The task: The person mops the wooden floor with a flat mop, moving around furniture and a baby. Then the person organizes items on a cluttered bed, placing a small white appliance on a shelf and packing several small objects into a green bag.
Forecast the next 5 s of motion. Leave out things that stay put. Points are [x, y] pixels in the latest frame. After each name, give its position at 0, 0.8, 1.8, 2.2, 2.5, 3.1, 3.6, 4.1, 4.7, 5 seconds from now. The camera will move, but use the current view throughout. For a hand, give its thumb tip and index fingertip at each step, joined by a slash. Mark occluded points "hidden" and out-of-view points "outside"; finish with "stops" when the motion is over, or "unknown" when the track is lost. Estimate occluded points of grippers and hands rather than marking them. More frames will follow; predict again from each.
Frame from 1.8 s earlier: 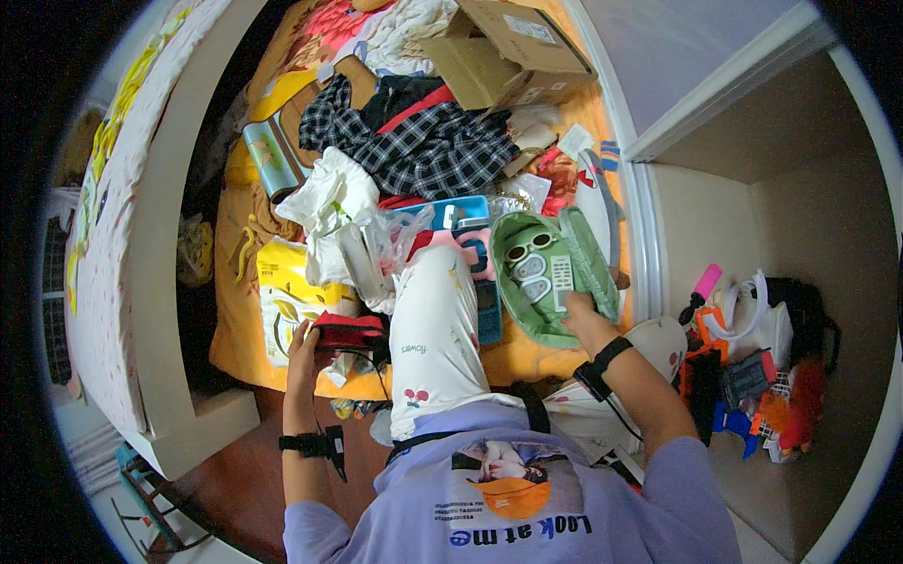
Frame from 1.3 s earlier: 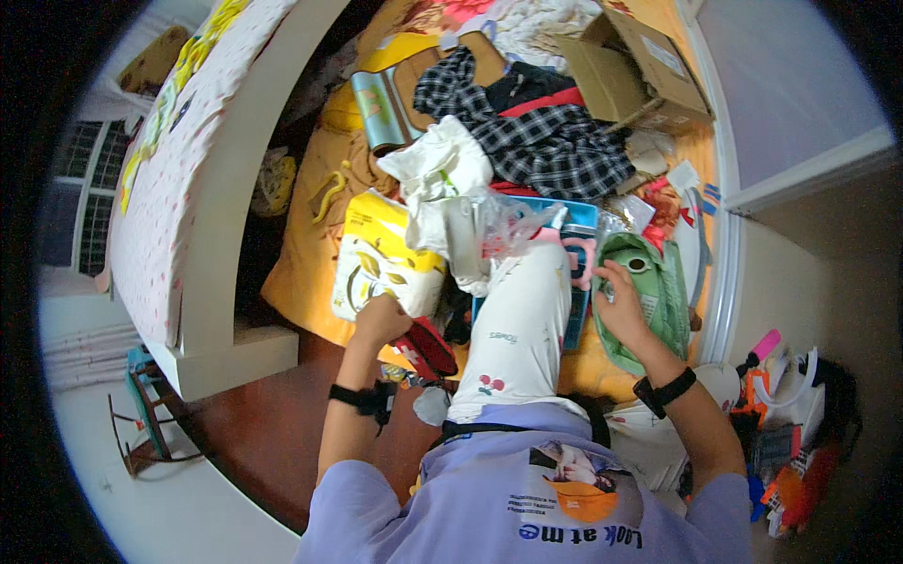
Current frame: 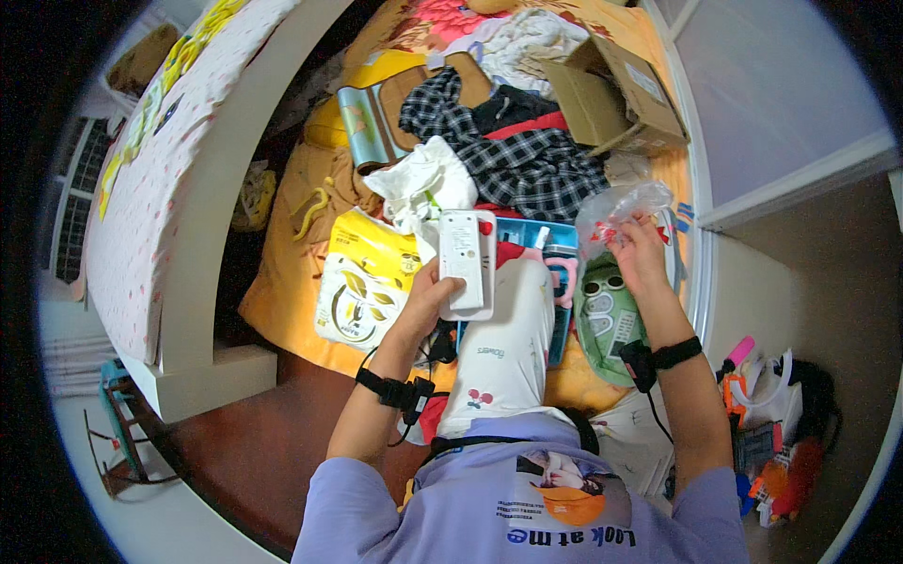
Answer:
silver smartphone: [483, 264] [588, 325] [608, 321] stops
flat white box: [460, 259] [574, 315] hidden hidden hidden hidden hidden hidden hidden hidden
clear plastic bag with blue packet: [621, 216] [655, 315] [691, 309] [637, 314] [644, 315] [581, 338] [617, 333] [609, 340] [526, 334] [527, 331]
left hand: [460, 282]/[466, 259] [588, 334]/[575, 318] [662, 325]/[665, 320] [638, 271]/[641, 285] [605, 281]/[620, 290] [580, 292]/[597, 313] [553, 319]/[592, 310] [565, 332]/[596, 289] [498, 300]/[511, 265] [487, 294]/[491, 275]
right hand: [624, 224]/[631, 207] [663, 324]/[662, 299] [709, 322]/[698, 291] [646, 342]/[645, 312] [698, 315]/[692, 303] [599, 337]/[602, 330] [647, 334]/[637, 313] [646, 341]/[640, 325] [536, 336]/[541, 323] [543, 339]/[543, 329]

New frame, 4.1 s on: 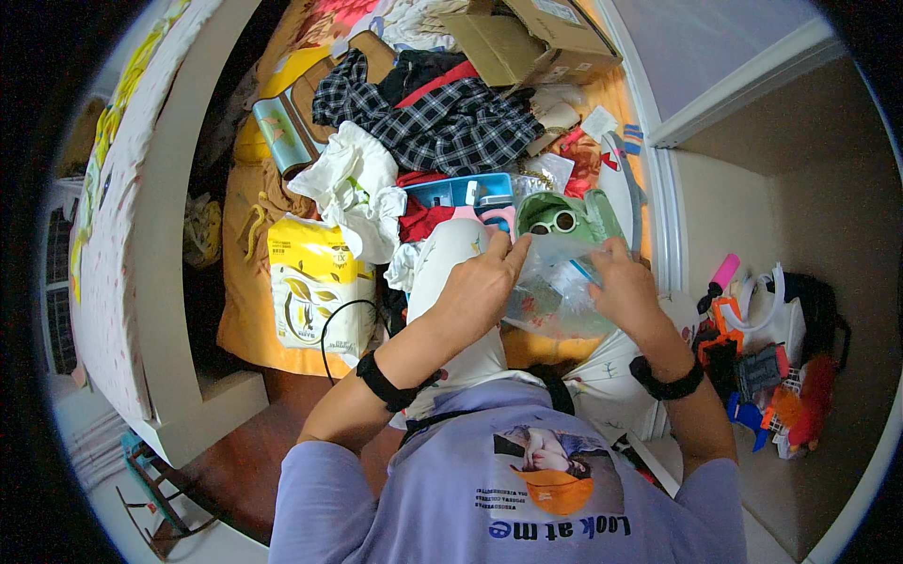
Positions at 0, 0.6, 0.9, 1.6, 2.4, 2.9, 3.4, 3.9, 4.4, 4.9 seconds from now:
clear plastic bag with blue packet: [559, 286] [462, 300] [457, 297] [448, 306] [458, 292] [456, 288] [512, 301] [566, 230] [587, 201] [587, 201]
green fabric bag: [567, 247] [567, 247] [567, 247] [567, 247] [567, 247] [567, 247] [567, 247] [576, 257] [578, 254] [614, 226]
left hand: [504, 288]/[525, 234] [422, 271]/[427, 232] [414, 267]/[415, 246] [419, 274]/[413, 274] [421, 250]/[411, 260] [418, 257]/[410, 259] [513, 299]/[524, 277] [531, 266]/[520, 251] [545, 275]/[539, 274] [569, 233]/[546, 240]
right hand: [605, 279]/[594, 263] [484, 297]/[488, 282] [489, 300]/[488, 289] [526, 308]/[510, 306] [500, 285]/[499, 271] [531, 291]/[507, 260] [492, 310]/[509, 255] [564, 261]/[598, 229] [627, 256]/[631, 242] [664, 237]/[661, 225]

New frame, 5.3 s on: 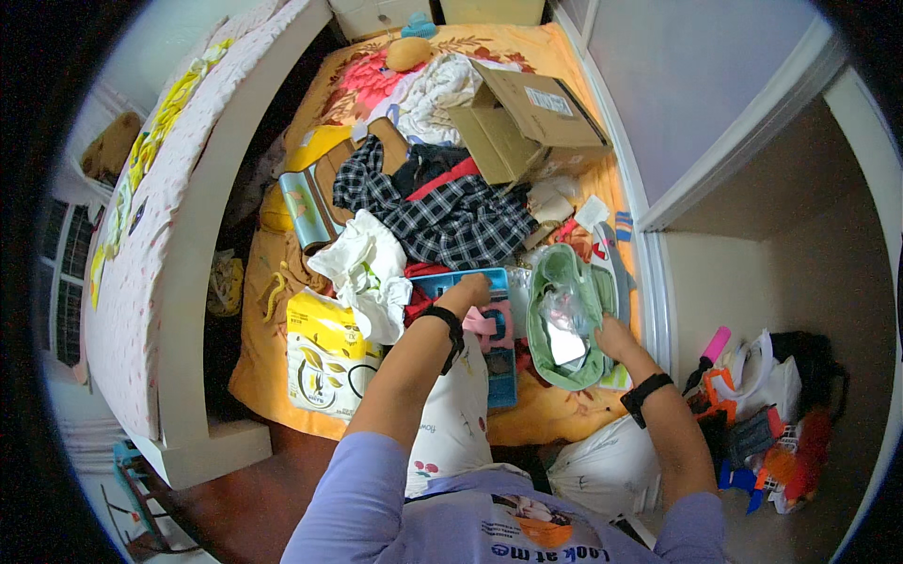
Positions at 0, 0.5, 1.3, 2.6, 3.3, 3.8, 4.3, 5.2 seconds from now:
silver smartphone: [564, 338] [564, 338] [560, 341] [496, 273] [489, 254] stops
flat white box: hidden hidden hidden [563, 346] [564, 346] [564, 346] [447, 259] [448, 253]
clear plastic bag with blue packet: [567, 300] [567, 300] [567, 300] [567, 300] [567, 300] [567, 300] [556, 294] [525, 325]
left hand: [487, 302]/[484, 293] [482, 283]/[474, 281] [488, 292]/[482, 290] [475, 295]/[480, 284] [525, 376]/[535, 360] [538, 341]/[535, 338] [464, 272]/[460, 261] [524, 325]/[516, 298]
right hand: [595, 331]/[603, 320] [599, 330]/[601, 323] [567, 355]/[562, 338] [557, 321]/[567, 306] [541, 335]/[586, 332] [567, 329]/[548, 343] [549, 319]/[542, 284] [554, 333]/[548, 316]

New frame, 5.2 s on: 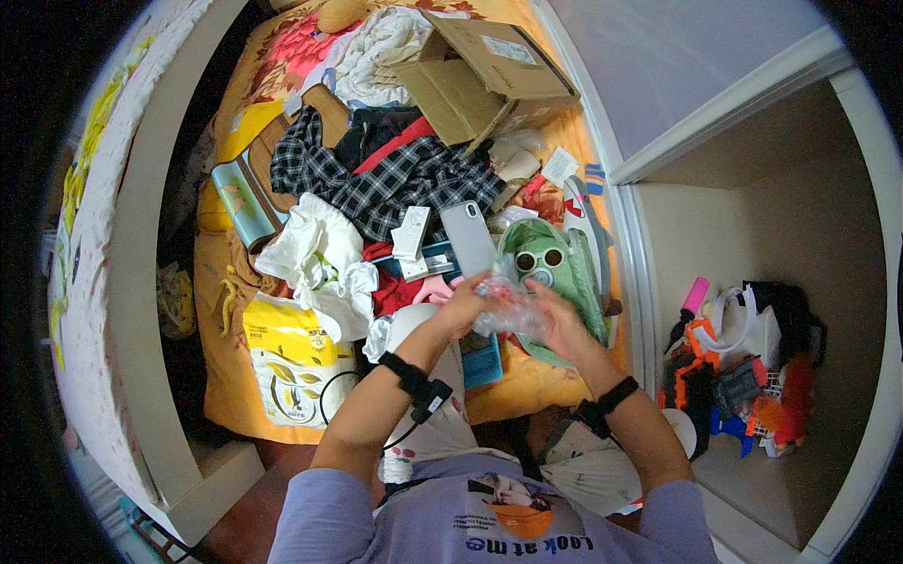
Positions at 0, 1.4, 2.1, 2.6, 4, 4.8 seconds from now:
clear plastic bag with blue packet: [509, 303] [447, 296] [410, 288] [426, 281] [571, 264] [642, 282]
green fabric bag: [553, 288] [553, 288] [553, 288] [559, 290] [726, 280] [699, 242]
white sunglasses with dark lenses: [539, 259] [534, 282] [476, 249] stops
white glasses with clear lenses: [540, 279] [526, 295] [451, 246] [455, 238] stops
left hand: [505, 300]/[490, 268] [441, 299]/[454, 291] [403, 273]/[430, 258] [412, 275]/[436, 263] [558, 272]/[579, 217] [631, 284]/[638, 270]
right hand: [539, 305]/[528, 285] [518, 303]/[536, 278] [482, 283]/[496, 255] [611, 304]/[615, 289] [775, 323]/[764, 302] [741, 216]/[742, 198]

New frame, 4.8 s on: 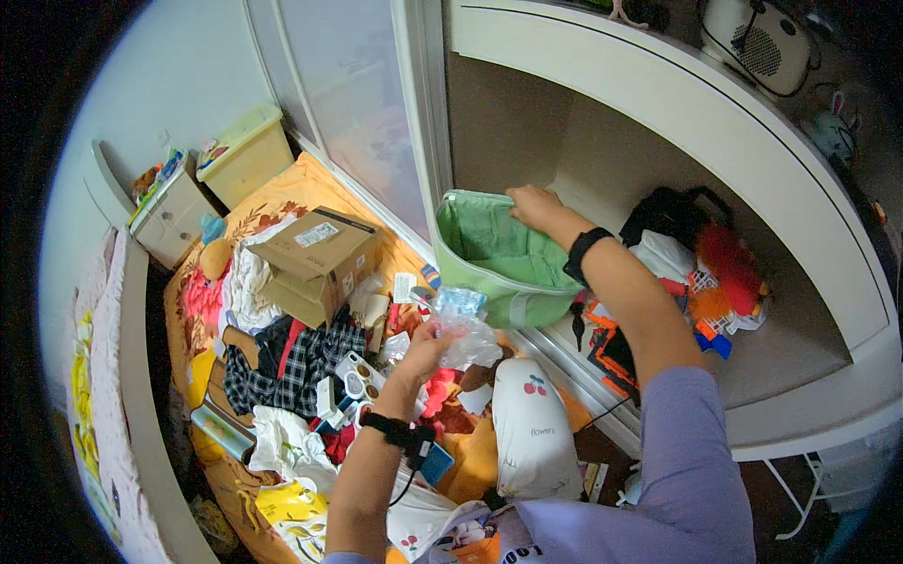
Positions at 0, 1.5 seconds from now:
clear plastic bag with blue packet: [463, 329] [404, 363]
green fabric bag: [505, 259] [522, 242]
left hand: [458, 336]/[460, 323] [459, 366]/[452, 332]
right hand: [515, 211]/[509, 197] [667, 332]/[669, 341]

